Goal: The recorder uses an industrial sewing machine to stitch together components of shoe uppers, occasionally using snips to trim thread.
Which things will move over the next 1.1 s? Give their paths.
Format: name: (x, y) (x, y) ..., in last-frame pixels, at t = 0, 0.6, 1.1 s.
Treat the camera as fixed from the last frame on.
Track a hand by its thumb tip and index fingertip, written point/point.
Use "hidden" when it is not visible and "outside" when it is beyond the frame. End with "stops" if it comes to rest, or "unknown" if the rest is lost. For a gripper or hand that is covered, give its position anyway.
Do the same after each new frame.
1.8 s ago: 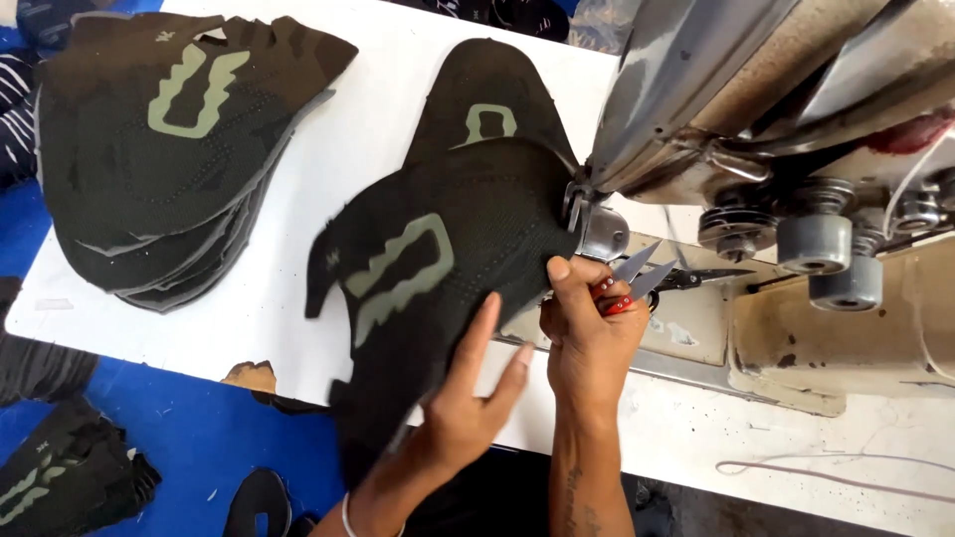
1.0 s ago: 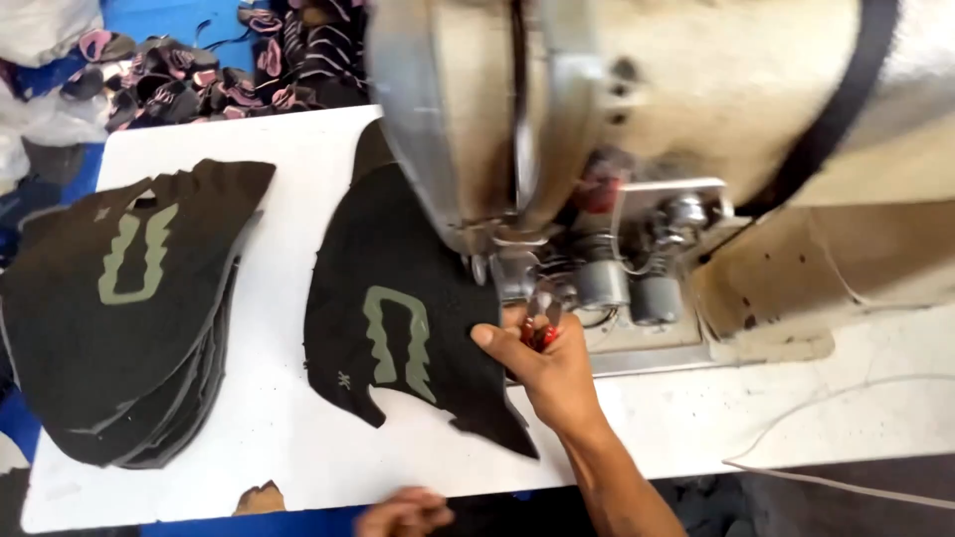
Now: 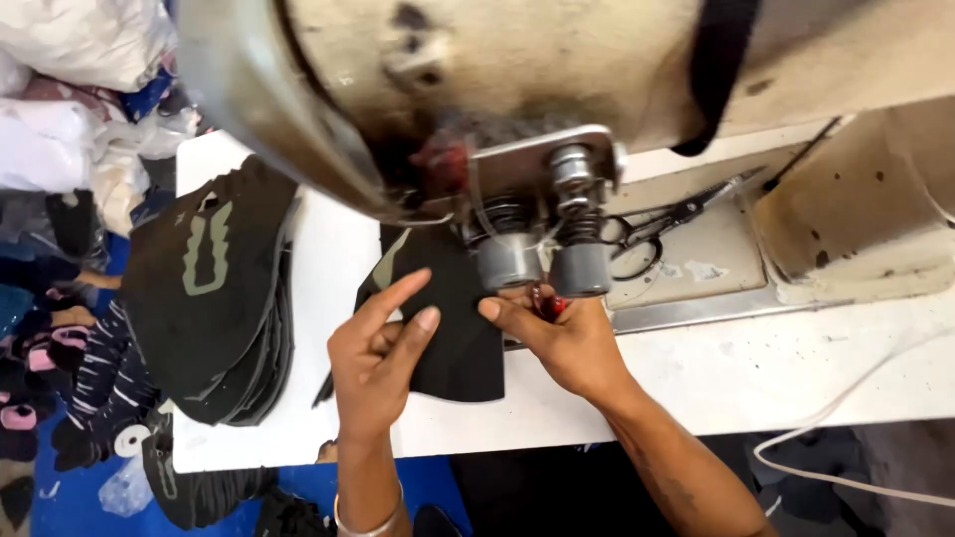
red-handled thread snips: (549, 304) (565, 277) (583, 323)
black shoe upper with green eyestay: (433, 306) (421, 226) (391, 231)
left hand: (433, 316)/(422, 276) (436, 220)/(424, 182) (413, 267)/(386, 212)
right hand: (489, 306)/(521, 319) (502, 282)/(502, 290) (544, 330)/(558, 345)

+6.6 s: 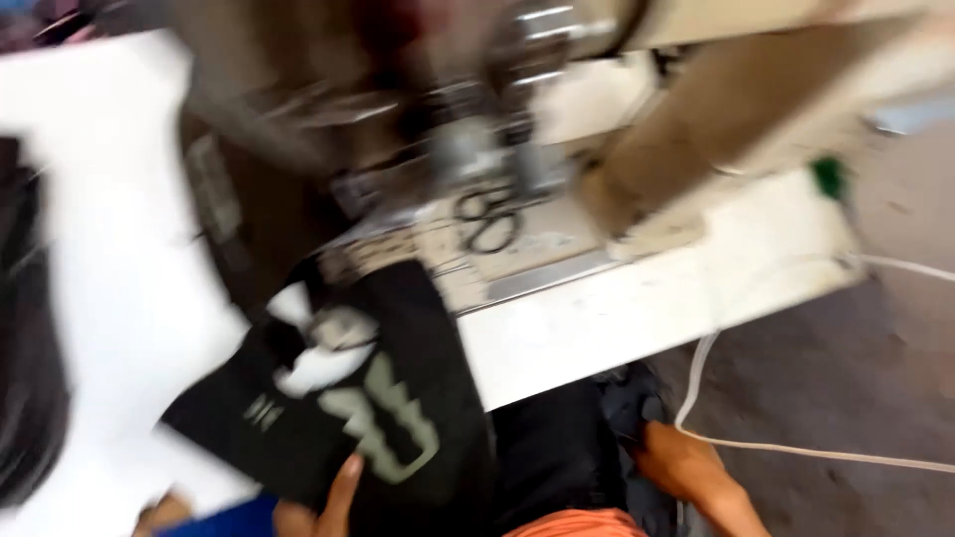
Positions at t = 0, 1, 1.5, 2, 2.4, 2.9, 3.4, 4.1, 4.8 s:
red-handled thread snips: hidden (479, 379) (451, 305) (434, 286) (432, 300) (406, 270) (414, 276) (412, 273) (407, 265)
black shoe upper with green eyestay: hidden (320, 492) (290, 486) (238, 482) (241, 459) (199, 400) (191, 324) (162, 222) (129, 178)
right hand: (631, 444)/(648, 449) (445, 386)/(435, 376) (402, 300)/(428, 335) (386, 284)/(411, 320) (382, 309)/(386, 319) (351, 281)/(374, 302) (358, 288)/(378, 309) (355, 283)/(379, 313) (341, 272)/(355, 291)

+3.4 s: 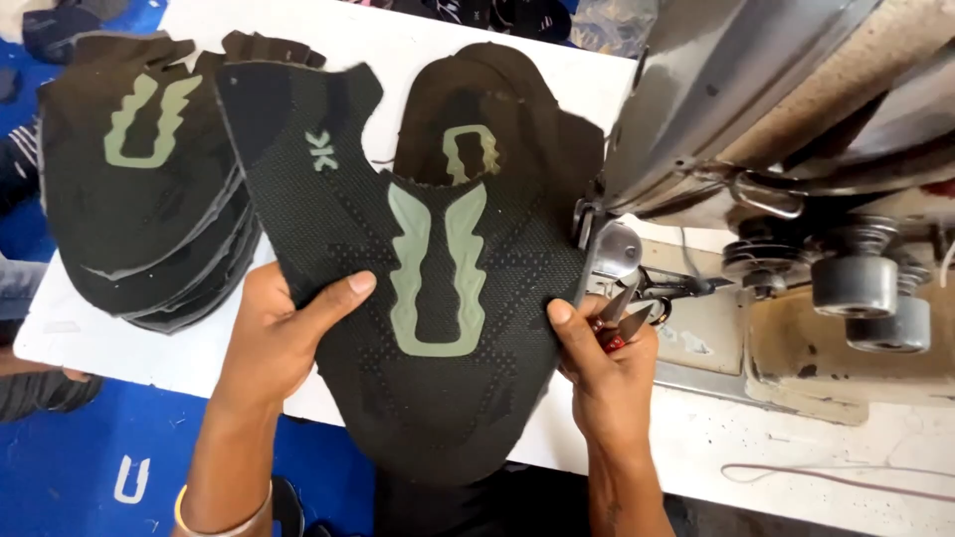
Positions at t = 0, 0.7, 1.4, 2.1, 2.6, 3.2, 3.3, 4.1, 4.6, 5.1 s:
red-handled thread snips: (619, 321) (620, 318) (629, 310) (634, 305) (636, 313) (593, 376) (602, 388) (595, 366) (598, 363) (424, 414)
black shoe upper with green eyestay: (467, 127) (467, 127) (467, 127) (467, 127) (467, 127) (467, 127) (467, 127) (434, 47) outside hidden
black shoe upper with green eyestay: (439, 272) (469, 181) (463, 135) (386, 234) (422, 302) (425, 242) stops
left hand: (364, 282)/(371, 278) (403, 184)/(414, 163) (404, 152)/(412, 135) (376, 352)/(331, 296) (499, 397)/(544, 442) (319, 282)/(328, 288) (302, 182)/(271, 169) (423, 88)/(431, 86) outside outside
right hand: (561, 305)/(567, 332) (563, 300)/(567, 335) (564, 286)/(564, 308) (572, 282)/(571, 291) (572, 290)/(573, 301) (560, 371)/(555, 376) (562, 376)/(561, 378) (553, 359)/(552, 360) (562, 361)/(561, 366) (409, 426)/(415, 356)

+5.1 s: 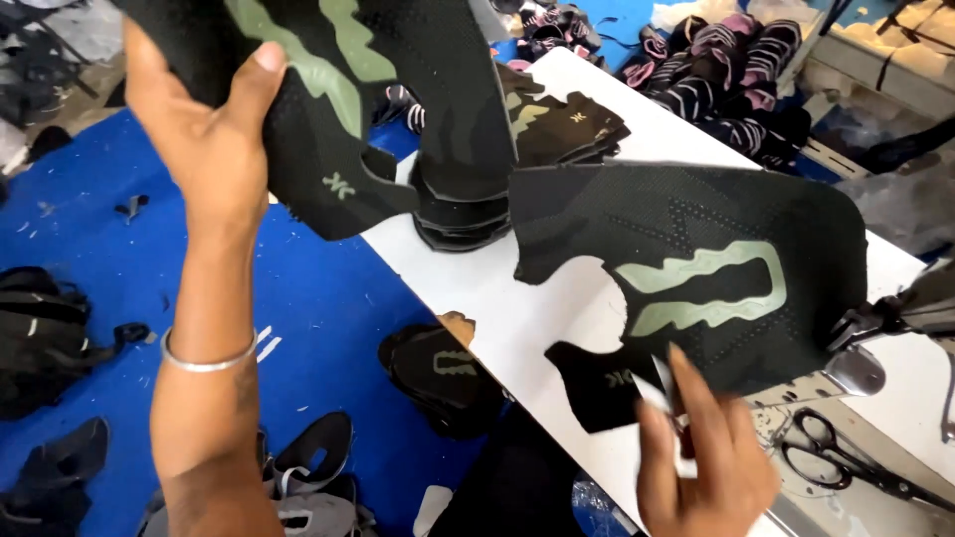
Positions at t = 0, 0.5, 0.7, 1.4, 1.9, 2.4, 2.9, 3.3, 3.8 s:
red-handled thread snips: (666, 400) (545, 213) (545, 207) (483, 448) (758, 513) (795, 511) (857, 478) (867, 465) (849, 459)
black shoe upper with green eyestay: (336, 52) (183, 83) (193, 67) (768, 136) (879, 219) stops
black shoe upper with green eyestay: (704, 288) (704, 288) (704, 288) (704, 288) (698, 358) (720, 347) (761, 334) (782, 309) (795, 285)
left hand: (273, 52)/outside (171, 122)/(64, 50) (158, 129)/(59, 53) (644, 136)/(614, 61) (641, 453)/(632, 386) (675, 480)/(685, 446) (740, 414)/(752, 382) (786, 368)/(794, 336) (818, 310)/(825, 280)
right hand: (651, 401)/(678, 356) (530, 214)/(563, 188) (528, 209)/(562, 186) (458, 462)/(486, 448) (718, 474)/(718, 504) (740, 472)/(731, 471) (794, 441)/(789, 441) (805, 422)/(796, 422) (818, 404)/(802, 425)

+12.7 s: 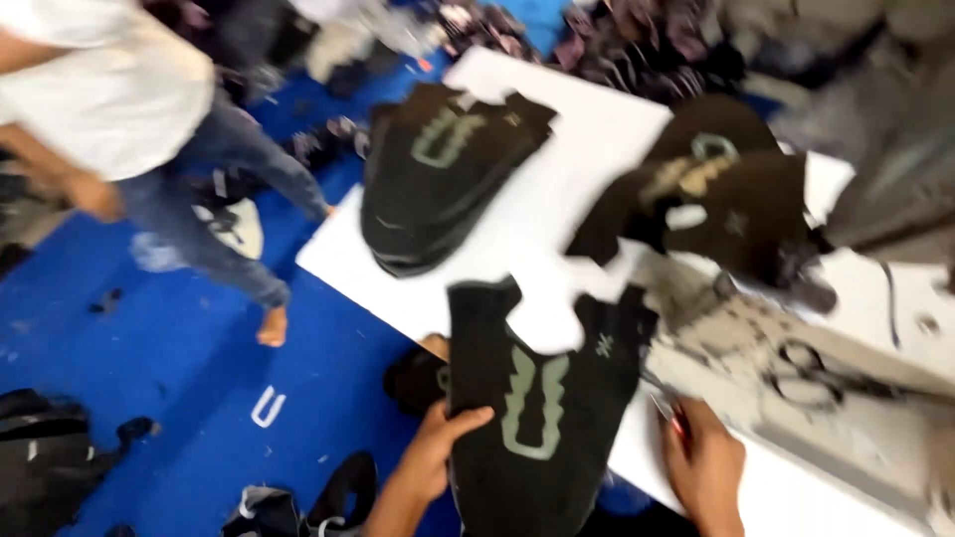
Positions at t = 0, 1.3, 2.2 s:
red-handled thread snips: (671, 415) (783, 405) (787, 355)
black shoe upper with green eyestay: (534, 403) (567, 430) (591, 340)
left hand: (485, 416)/(491, 396) (497, 452)/(497, 394) (525, 349)/(530, 332)
right hand: (668, 424)/(677, 407) (739, 376)/(744, 419) (735, 338)/(730, 367)

